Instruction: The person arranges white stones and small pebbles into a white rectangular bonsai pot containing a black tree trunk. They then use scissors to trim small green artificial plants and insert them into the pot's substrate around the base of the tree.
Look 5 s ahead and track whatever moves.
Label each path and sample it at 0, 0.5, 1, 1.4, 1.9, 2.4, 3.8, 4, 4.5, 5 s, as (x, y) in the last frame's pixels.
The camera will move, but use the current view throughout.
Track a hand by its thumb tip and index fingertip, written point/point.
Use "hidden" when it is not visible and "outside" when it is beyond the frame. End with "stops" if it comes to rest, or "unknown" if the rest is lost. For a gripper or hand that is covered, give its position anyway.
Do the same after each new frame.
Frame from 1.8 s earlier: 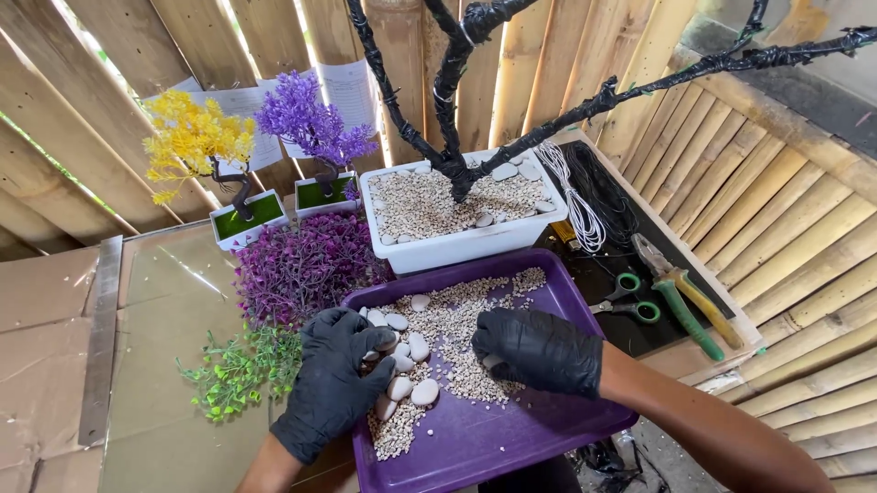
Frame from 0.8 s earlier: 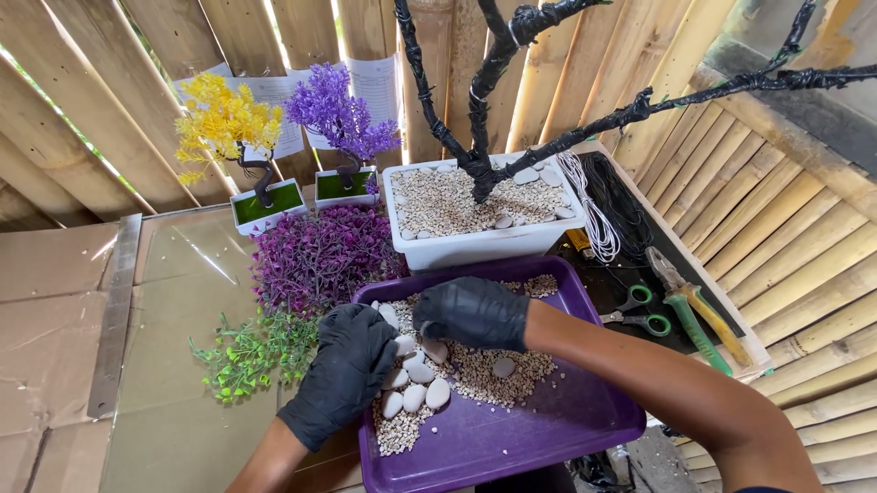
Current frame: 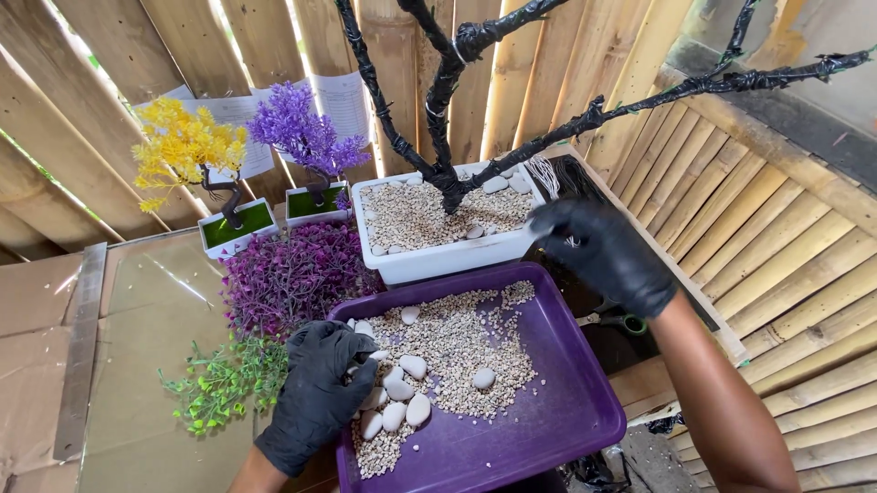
left hand: (369, 362)/(373, 357) (369, 360)/(371, 351) (368, 361)/(371, 349) (368, 361)/(371, 349) (371, 366)/(372, 353) (389, 378)/(387, 363) (388, 370)/(387, 355) (389, 370)/(388, 356) (393, 371)/(390, 357) (386, 375)/(386, 352)
right hand: (531, 249)/(526, 233) (483, 179)/(483, 166) (488, 167)/(485, 188) (465, 174)/(462, 179) (489, 178)/(481, 174) (399, 364)/(394, 376) (507, 191)/(500, 195) (503, 193)/(500, 199) (507, 191)/(505, 184) (501, 190)/(506, 199)

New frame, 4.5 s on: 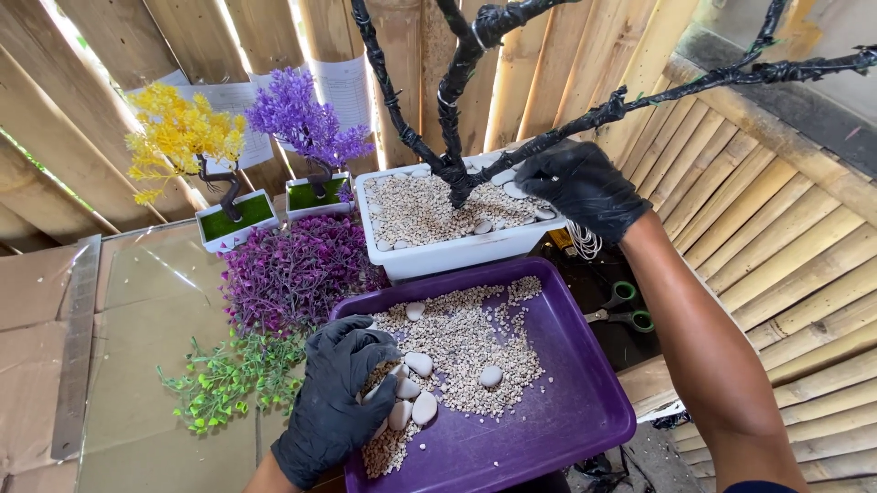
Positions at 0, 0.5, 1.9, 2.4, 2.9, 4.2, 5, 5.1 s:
rounded white stone: hidden hidden hidden (393, 377) (517, 193) (480, 195) stops
left hand: (400, 370)/(396, 356) (393, 374)/(393, 351) (375, 384)/(367, 392) (385, 372)/(384, 366) (376, 363)/(373, 357) (379, 362)/(374, 351) stops
right hand: (518, 184)/(516, 177) (512, 183)/(517, 192) (418, 396)/(419, 389) (391, 380)/(403, 375) (518, 199)/(527, 192) (486, 194)/(487, 178) stops

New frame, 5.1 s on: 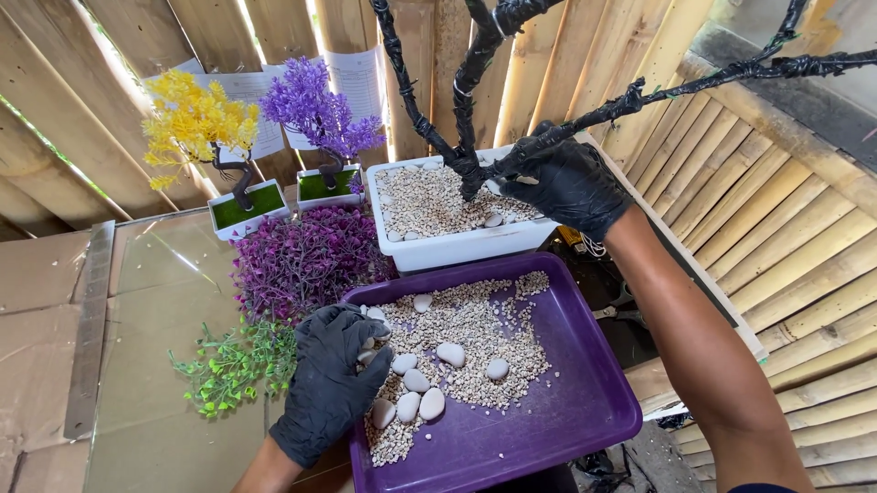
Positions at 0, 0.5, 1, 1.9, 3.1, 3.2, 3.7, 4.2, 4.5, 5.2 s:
flat white stone: hidden hidden hidden (361, 315) (519, 198) stops
left hand: (386, 350)/(383, 337) (387, 351)/(385, 337) (353, 345)/(360, 328) (356, 339)/(349, 338) (373, 367)/(361, 367) (375, 367)/(363, 369) (375, 367)/(362, 369) (375, 362)/(363, 367) (375, 358)/(362, 365) (393, 361)/(394, 349)
right hand: (501, 183)/(499, 174) (494, 189)/(500, 176) (513, 188)/(514, 182) (364, 358)/(361, 326) (524, 192)/(520, 181) (519, 196)/(515, 185) (506, 193)/(507, 198) (524, 185)/(516, 181) (514, 193)/(511, 185) (423, 356)/(419, 344)

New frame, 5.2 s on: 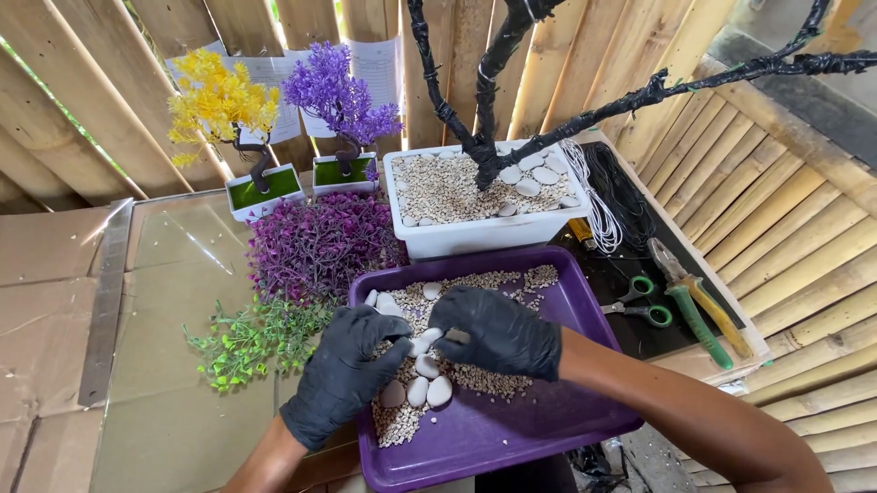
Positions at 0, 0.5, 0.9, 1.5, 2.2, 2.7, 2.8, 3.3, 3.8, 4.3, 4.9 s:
oval white stone: (428, 338) (569, 206) (552, 187) stops
left hand: (405, 341)/(406, 330) (389, 325)/(383, 312) (389, 327)/(385, 316) (389, 326)/(386, 316) (388, 324)/(384, 313) (388, 323)/(382, 317) (387, 322)/(382, 316) (379, 323)/(378, 309) (371, 340)/(371, 320) (364, 314)/(361, 313) (397, 383)/(397, 371)
right hand: (434, 338)/(431, 326) (571, 220)/(576, 209) (562, 190)/(565, 182) (561, 192)/(546, 186) (559, 194)/(551, 184) (552, 190)/(549, 190) (552, 190)/(551, 190) (470, 337)/(467, 318) (424, 321)/(421, 305) (414, 308)/(415, 313) (453, 329)/(454, 347)

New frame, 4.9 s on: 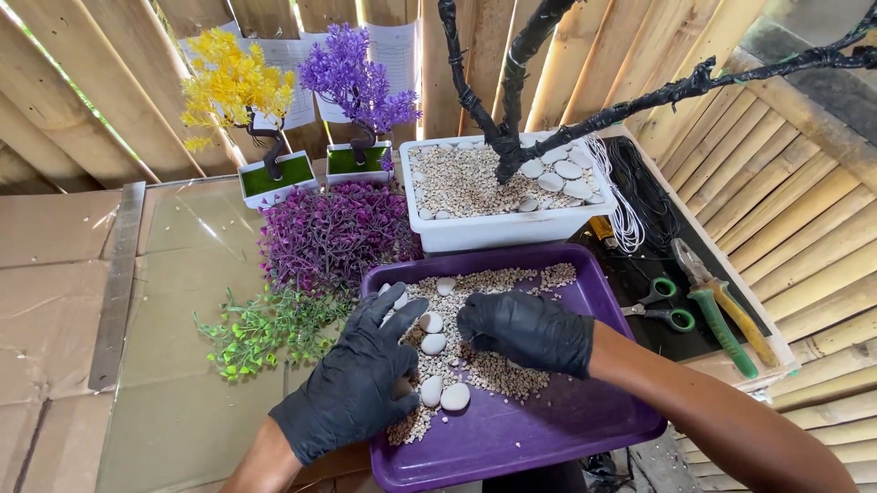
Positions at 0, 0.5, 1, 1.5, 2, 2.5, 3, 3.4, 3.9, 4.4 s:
oblong white stone: hidden hidden hidden (515, 338) (519, 331) (528, 330) (596, 207) (552, 181) (156, 358) (156, 358)
left hand: (408, 383)/(408, 370) (415, 356)/(411, 306) (402, 328)/(410, 309) (414, 334)/(424, 319) (402, 338)/(410, 324) (404, 344)/(414, 324) (399, 345)/(412, 329) (403, 349)/(410, 326) (407, 344)/(410, 342) (397, 330)/(395, 309)
right hand: (467, 329)/(468, 348) (437, 351)/(411, 339) (452, 349)/(453, 349) (494, 326)/(490, 308) (507, 343)/(508, 332) (515, 335)/(524, 327) (578, 210)/(577, 207) (551, 173)/(562, 169) (528, 320)/(531, 315) (613, 320)/(609, 297)

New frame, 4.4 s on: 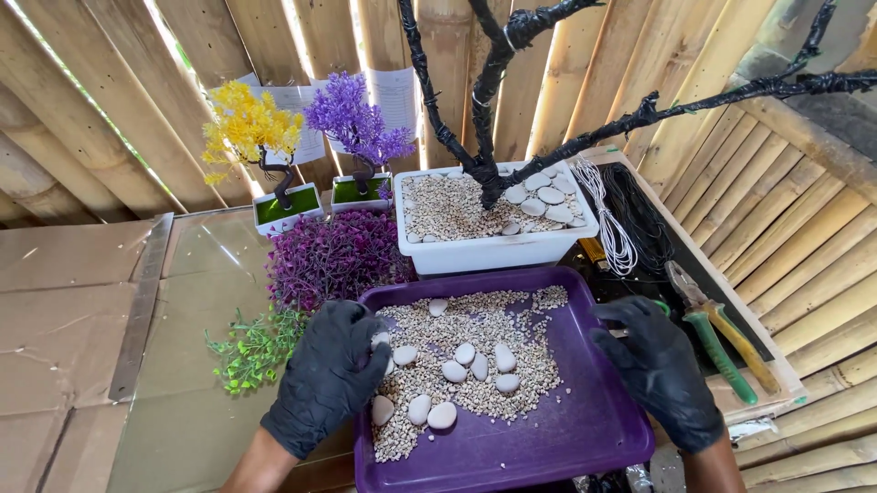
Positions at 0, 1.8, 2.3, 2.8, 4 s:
purple plastic tray: (502, 378) hidden (125, 382) stops
right hand: (594, 338)/(589, 315) (592, 367)/(580, 353) (587, 375)/(577, 362) stops

